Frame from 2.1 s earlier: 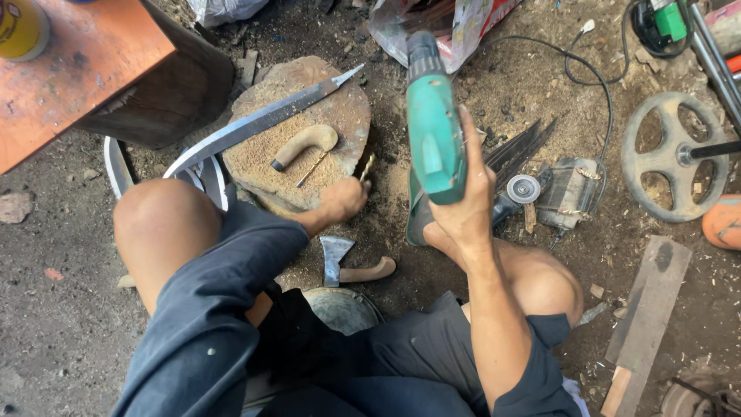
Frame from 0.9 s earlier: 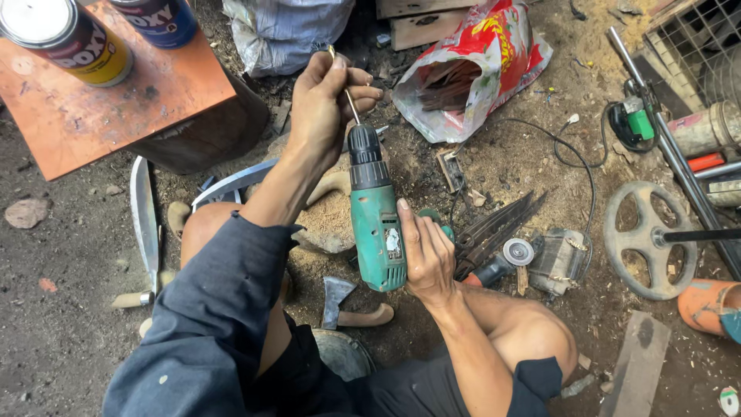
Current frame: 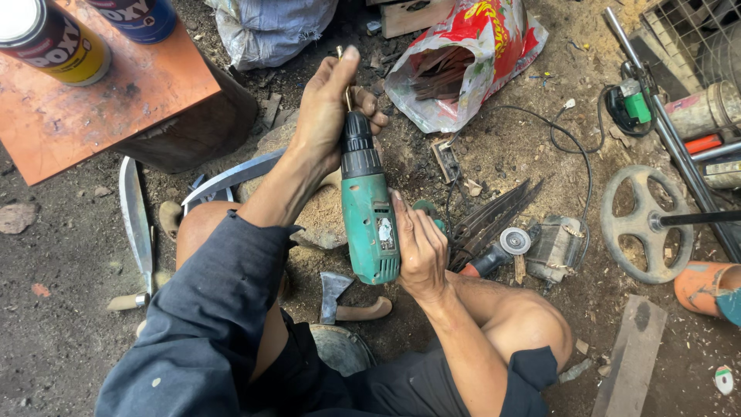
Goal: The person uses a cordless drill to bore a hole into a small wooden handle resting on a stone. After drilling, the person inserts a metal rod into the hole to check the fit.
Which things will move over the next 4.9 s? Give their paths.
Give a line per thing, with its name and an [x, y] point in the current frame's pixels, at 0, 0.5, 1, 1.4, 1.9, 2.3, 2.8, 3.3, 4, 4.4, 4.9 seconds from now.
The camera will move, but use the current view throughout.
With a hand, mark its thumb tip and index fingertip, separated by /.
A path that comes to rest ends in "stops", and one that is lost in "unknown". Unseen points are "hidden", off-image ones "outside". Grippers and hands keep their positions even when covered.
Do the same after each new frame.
green electric drill: [368, 211] [369, 215] [370, 216] [376, 198] [361, 234] [360, 229] [371, 198] [404, 164] [428, 162] [407, 158] [392, 185]
curved wooden handle with metal ferrule: [330, 180] [330, 180] [330, 180] [330, 180] [330, 180] [332, 178] [335, 177] [336, 177] [339, 57] [312, 51] [299, 41]
gold twist drill bit: [346, 86] [349, 59] [352, 61] [380, 60] [429, 98] [433, 98] [382, 88] [387, 71] [395, 36] [354, 46] [333, 83]
left hand: [350, 52]/[348, 70] [361, 56]/[364, 67] [367, 60]/[368, 69] [405, 129]/[403, 130] [410, 172]/[413, 162] [401, 213]/[410, 197] [398, 147]/[396, 143] [343, 158]/[334, 146] [355, 44]/[343, 42] [320, 33]/[321, 39] [303, 19]/[303, 30]
right hand: [385, 232]/[404, 191] [382, 229]/[400, 193] [381, 228]/[402, 193] [399, 219]/[412, 187] [403, 175]/[374, 154] [388, 159]/[403, 152] [409, 147]/[390, 112] [388, 180]/[387, 173] [405, 190]/[409, 173] [389, 199]/[391, 178] [378, 221]/[384, 200]

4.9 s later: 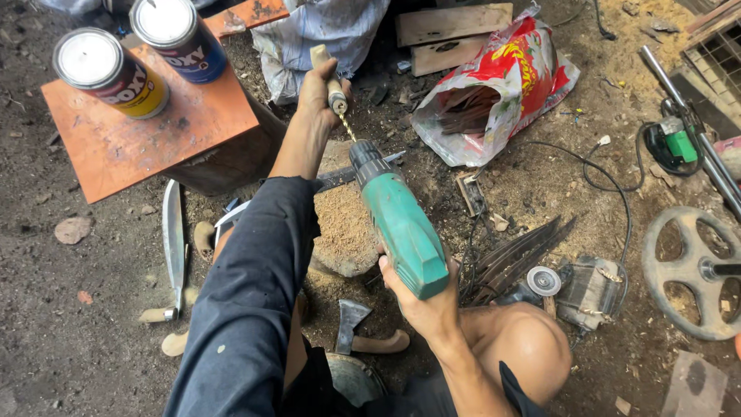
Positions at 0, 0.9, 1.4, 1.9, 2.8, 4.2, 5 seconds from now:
green electric drill: [402, 225] [392, 227] [393, 225] [393, 228] [378, 233] [363, 237] [379, 224]
curved wooden handle with metal ferrule: [329, 80] [325, 63] [321, 64] [326, 61] [318, 61] [328, 63] [325, 71]
gold twist drill bit: [347, 126] [344, 126] [346, 124] [342, 126] [331, 123] [339, 125] [338, 126]
left hand: [332, 61]/[333, 71] [336, 54]/[321, 46] [333, 55]/[319, 46] [340, 53]/[329, 44] [331, 44]/[320, 35] [342, 50]/[327, 39] [337, 60]/[321, 53]
right hand: [385, 261]/[393, 239] [378, 261]/[389, 245] [377, 260]/[389, 241] [379, 267]/[395, 235] [368, 279]/[392, 218] [357, 279]/[383, 218] [360, 264]/[381, 224]

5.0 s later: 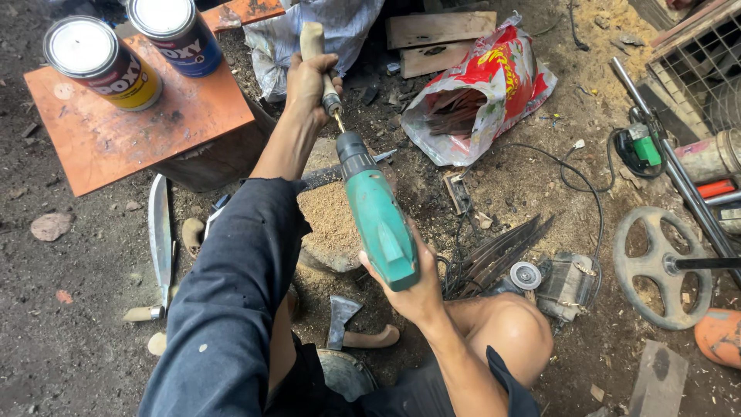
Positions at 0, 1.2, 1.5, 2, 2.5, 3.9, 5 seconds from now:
green electric drill: [379, 218] [414, 217] [387, 219] [354, 230] [351, 230] [374, 198] [392, 185]
curved wooden handle with metal ferrule: [321, 70] [327, 48] [326, 45] [333, 55] [334, 60] [343, 89] [333, 72]
gold twist drill bit: [339, 122] [351, 112] [346, 114] [346, 122] [343, 127] [348, 129] [349, 117]
left hand: [334, 59]/[317, 52] [337, 23]/[323, 18] [347, 35]/[335, 28] [352, 48]/[345, 50] [353, 60]/[346, 51] [355, 81]/[352, 85] [348, 63]/[341, 65]
right hand: [360, 257]/[381, 218] [388, 256]/[394, 231] [366, 259]/[378, 234] [353, 273]/[382, 206] [347, 278]/[380, 206] [357, 227]/[386, 189] [368, 219]/[377, 193]

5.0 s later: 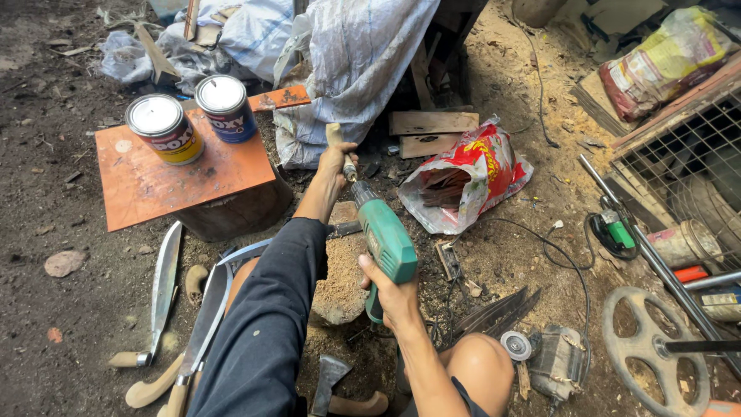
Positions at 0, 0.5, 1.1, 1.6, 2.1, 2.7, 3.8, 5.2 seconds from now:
green electric drill: [386, 235] [365, 250] [363, 251] [382, 259] [397, 254] [395, 268] [386, 302] [398, 292]
curved wooden handle with metal ferrule: [342, 151] [343, 149] [340, 155] [324, 149] [330, 163] [345, 230] [354, 265] [358, 272]
gold twist drill bit: [353, 178] [350, 183] [348, 187] [342, 185] [350, 187] [349, 233] [346, 255] [346, 258]
left hand: [355, 145]/[349, 146] [355, 146]/[351, 144] [351, 153]/[347, 153] [332, 138]/[328, 143] [334, 149]/[335, 151] [350, 217]/[351, 221] [354, 255]/[358, 258] [352, 264]/[362, 264]
right hand: [363, 262]/[373, 243] [349, 277]/[357, 268] [361, 289]/[368, 256] [367, 292]/[369, 273] [379, 285]/[383, 269] [383, 302]/[386, 277] [368, 335]/[369, 328] [384, 324]/[385, 310]

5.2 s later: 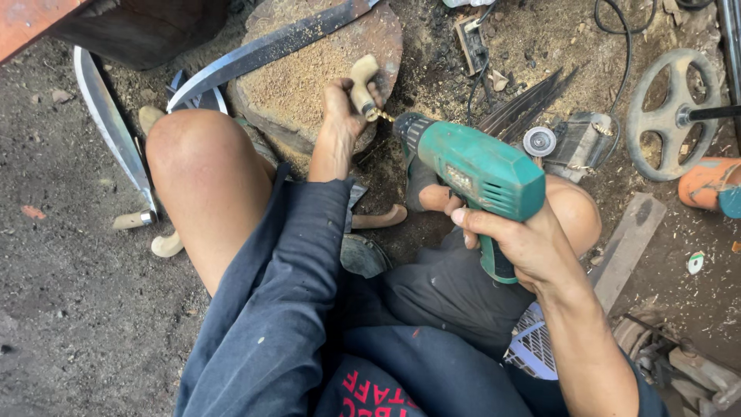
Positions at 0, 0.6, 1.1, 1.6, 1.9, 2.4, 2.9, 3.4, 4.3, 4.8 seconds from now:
green electric drill: [475, 168] [455, 173] [454, 173] [456, 174] [459, 173] [457, 172] [458, 171] [449, 170] [465, 177] [459, 180]
curved wooden handle with metal ferrule: [362, 88] [353, 84] [359, 86] [361, 87] [363, 87] [360, 86] [364, 85] [357, 83] [350, 83] [348, 58]
gold twist drill bit: [386, 116] [364, 107] [369, 105] [376, 106] [381, 107] [379, 101] [387, 100] [378, 98] [380, 96] [383, 93]
left hand: [354, 78]/[366, 75] [348, 60]/[354, 64] [356, 60]/[357, 60] [360, 64]/[345, 61] [362, 65]/[344, 60] [357, 61]/[350, 62] [354, 62]/[342, 61] [352, 61]/[343, 58] [339, 55]/[337, 51] [338, 34]/[337, 38]
right hand: [459, 217]/[455, 192] [440, 223]/[435, 194] [437, 221]/[433, 194] [439, 217]/[441, 202] [442, 214]/[446, 200] [440, 213]/[438, 183] [440, 213]/[434, 189] [435, 211]/[434, 194] [446, 221]/[442, 180] [441, 221]/[439, 182]

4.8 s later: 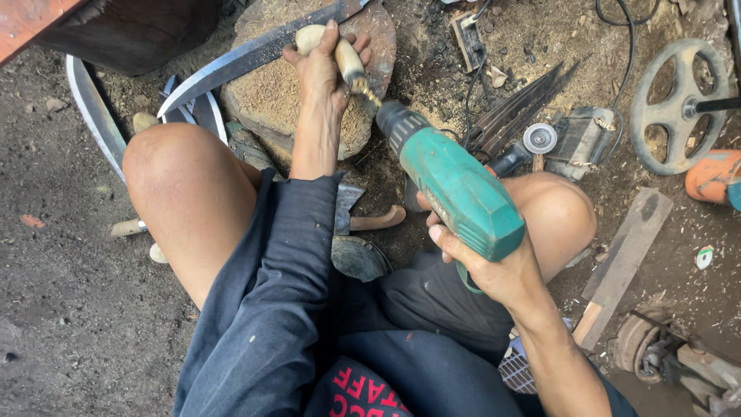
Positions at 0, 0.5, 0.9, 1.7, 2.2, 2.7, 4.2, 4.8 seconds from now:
green electric drill: [455, 186] [410, 200] [452, 176] [439, 100] [472, 115] [432, 130] [373, 86] [376, 85]
curved wooden handle with metal ferrule: [339, 53] [319, 57] [317, 65] [329, 118] [334, 61] outside outside outside
gold twist drill bit: [373, 97] [349, 105] [364, 75] hidden hidden [367, 28] outside outside
left hand: [328, 29]/[327, 32] [315, 21]/[325, 37] [292, 31]/[314, 46] [324, 88]/[335, 100] [320, 45]/[337, 53] outside outside outside
right hand: [436, 230]/[434, 189] [404, 252]/[411, 226] [430, 223]/[429, 192] [415, 140]/[411, 133] [437, 152]/[434, 130] [407, 174]/[409, 138] [354, 128]/[358, 108] [354, 125]/[359, 104]

